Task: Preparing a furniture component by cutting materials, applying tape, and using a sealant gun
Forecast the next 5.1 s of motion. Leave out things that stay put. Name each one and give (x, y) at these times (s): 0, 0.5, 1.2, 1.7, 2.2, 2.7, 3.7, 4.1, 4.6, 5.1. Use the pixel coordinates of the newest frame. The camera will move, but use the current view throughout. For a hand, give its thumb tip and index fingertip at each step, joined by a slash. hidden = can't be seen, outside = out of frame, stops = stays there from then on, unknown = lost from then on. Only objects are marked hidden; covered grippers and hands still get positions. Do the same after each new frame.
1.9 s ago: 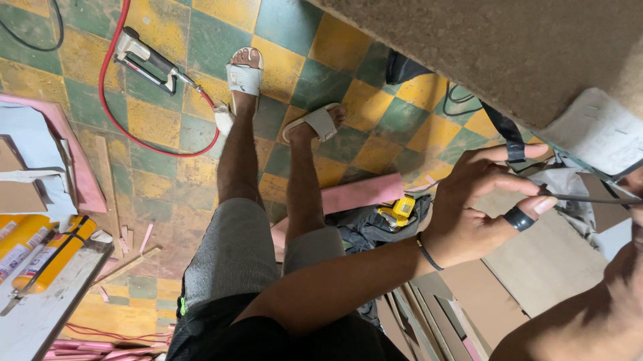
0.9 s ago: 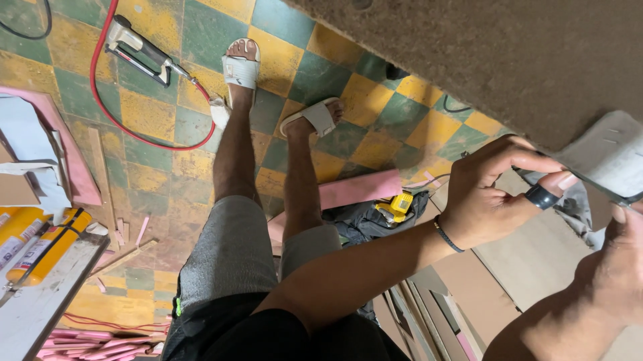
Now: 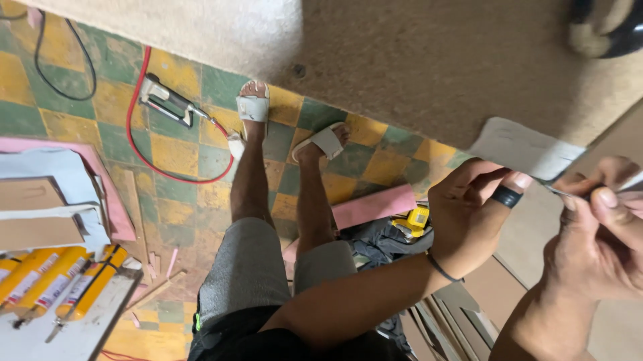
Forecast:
black tape roll: hidden outside outside outside (515, 35) hidden hidden hidden hidden hidden
short black tape strip: (548, 187) (558, 174) (599, 234) hidden hidden hidden hidden hidden hidden hidden
left hand: (519, 186)/(511, 181) (538, 186)/(518, 170) (477, 236)/(449, 187) (464, 243)/(486, 205) unknown
right hand: (570, 193)/(594, 205) (545, 160)/(561, 166) (526, 189)/outside (480, 227)/(511, 203) (600, 230)/(612, 170) unknown

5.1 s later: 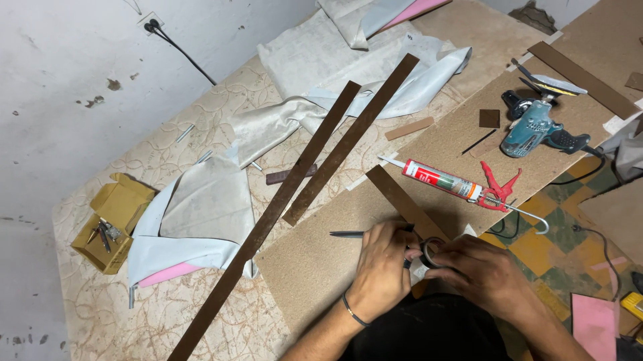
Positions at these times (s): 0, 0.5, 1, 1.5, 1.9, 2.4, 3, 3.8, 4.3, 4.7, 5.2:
black tape roll: (432, 253) (425, 255) (429, 265) (462, 284) (402, 262) (357, 268) (318, 228) (315, 250) (314, 263) stops
black-handled scissors: (372, 235) (372, 235) (372, 235) (372, 235) (372, 235) (372, 235) (385, 236) (359, 250) (360, 259) (366, 247) (359, 254)
curled black tape strip: hidden hidden hidden hidden hidden hidden hidden hidden (323, 210) (341, 209) (391, 244)
left hand: (403, 262)/(415, 254) (397, 248)/(402, 240) (387, 253)/(393, 254) (356, 240)/(361, 240) (320, 246)/(322, 248) (335, 251)/(331, 250) (302, 205)/(301, 203) (321, 212)/(319, 211) (317, 224)/(315, 224) (339, 227)/(336, 224) (412, 271)/(409, 267)
right hand: (434, 278)/(436, 258) (430, 275)/(430, 260) (407, 275)/(420, 272) (460, 312)/(464, 301) (405, 276)/(403, 263) (391, 258)/(389, 247) (403, 253)/(410, 248) (383, 274)/(387, 255) (387, 279)/(387, 261) (387, 258)/(376, 258) (392, 258)/(388, 251)

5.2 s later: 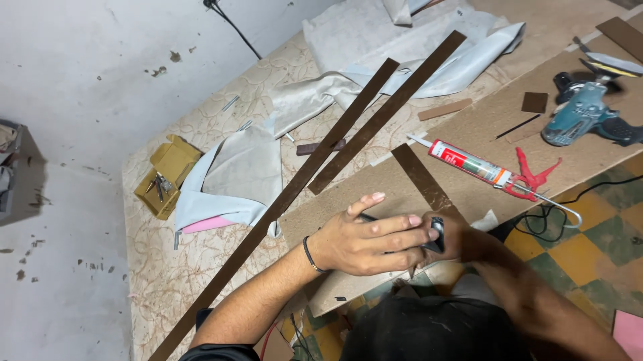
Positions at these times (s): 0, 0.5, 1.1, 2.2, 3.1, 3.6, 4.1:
short black tape strip: (471, 253) (458, 251) (475, 265) (523, 274) (492, 254) (495, 255) (509, 258)
curled black tape strip: (402, 226) (396, 192) (429, 206) (468, 203) (450, 200) (446, 202) (455, 202)
left hand: (418, 253)/(419, 251) (398, 209)/(403, 186) (467, 255)/(462, 214) (533, 252)/(529, 197) (532, 251)/(518, 197) (528, 253)/(518, 200) (534, 255)/(528, 201)
right hand: (422, 245)/(418, 237) (463, 264)/(459, 257) (479, 277)/(481, 277) (537, 286)/(537, 288) (497, 257)/(494, 261) (490, 252)/(489, 254) (494, 263)/(496, 258)

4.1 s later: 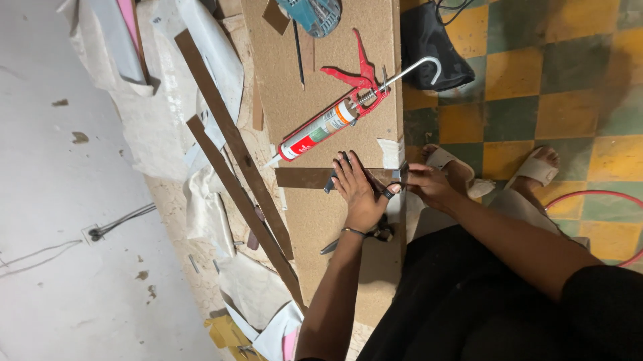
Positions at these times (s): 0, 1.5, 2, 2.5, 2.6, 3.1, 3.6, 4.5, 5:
left hand: (400, 185)/(350, 152) (397, 185)/(357, 149) (395, 187)/(355, 153) (390, 204)/(355, 160) (392, 210)/(360, 165) (384, 200)/(354, 168) (377, 203)/(340, 173) (348, 182)/(328, 172) (377, 187)/(342, 171)
right hand: (401, 188)/(399, 180) (410, 174)/(413, 161) (413, 182)/(420, 165) (405, 191)/(414, 178) (407, 190)/(415, 176) (402, 187)/(410, 177) (402, 186)/(409, 178) (421, 183)/(416, 187) (425, 176)/(423, 174)

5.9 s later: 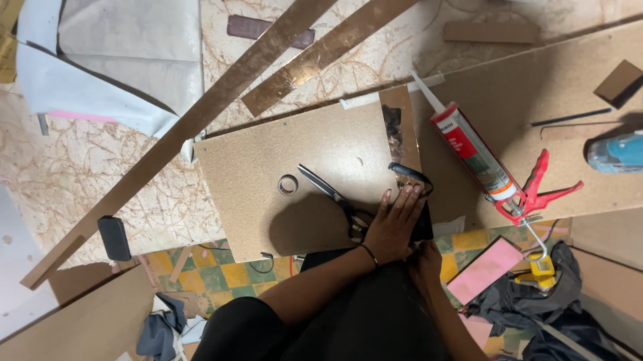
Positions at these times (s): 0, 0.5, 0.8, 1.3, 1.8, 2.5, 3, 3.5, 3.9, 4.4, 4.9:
short black tape strip: hidden hidden hidden hidden hidden (419, 233) (395, 242) (408, 246) (410, 249) (413, 252) (388, 233)
left hand: (417, 240)/(423, 196) (416, 240)/(424, 194) (422, 238)/(426, 193) (416, 245)/(428, 189) (417, 231)/(425, 186) (429, 251)/(436, 219) (398, 272)/(420, 237) (412, 271)/(424, 229) (417, 264)/(424, 217) (420, 266)/(426, 225) (284, 228)/(275, 209)
right hand: (420, 244)/(425, 235) (412, 253)/(419, 244) (408, 254)/(420, 246) (415, 255)/(415, 244) (418, 251)/(417, 240) (413, 232)/(416, 231) (406, 240)/(412, 231) (413, 243)/(416, 233) (417, 249)/(424, 235) (419, 252)/(433, 231) (410, 250)/(416, 230)

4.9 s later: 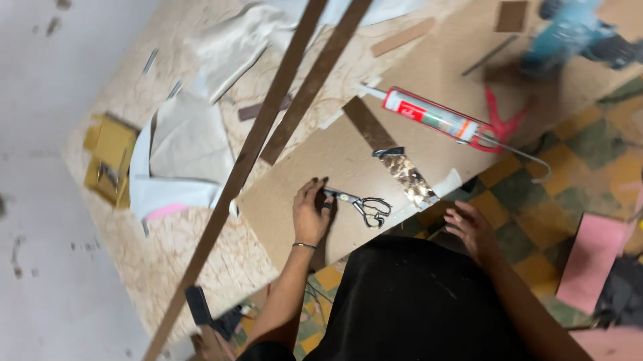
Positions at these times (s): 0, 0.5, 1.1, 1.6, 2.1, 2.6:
black tape roll: (325, 195) (325, 195) (325, 195) (304, 192) (333, 227) (313, 240)
left hand: (332, 201)/(323, 183) (350, 229)/(342, 215) (290, 195)/(295, 189) (280, 202)/(283, 199) (263, 259)/(244, 238) (223, 280)/(206, 275)
right hand: (456, 217)/(458, 203) (416, 222)/(413, 211) (331, 226)/(330, 218) (312, 217)/(303, 201) (295, 226)/(284, 220) (264, 252)/(260, 245)

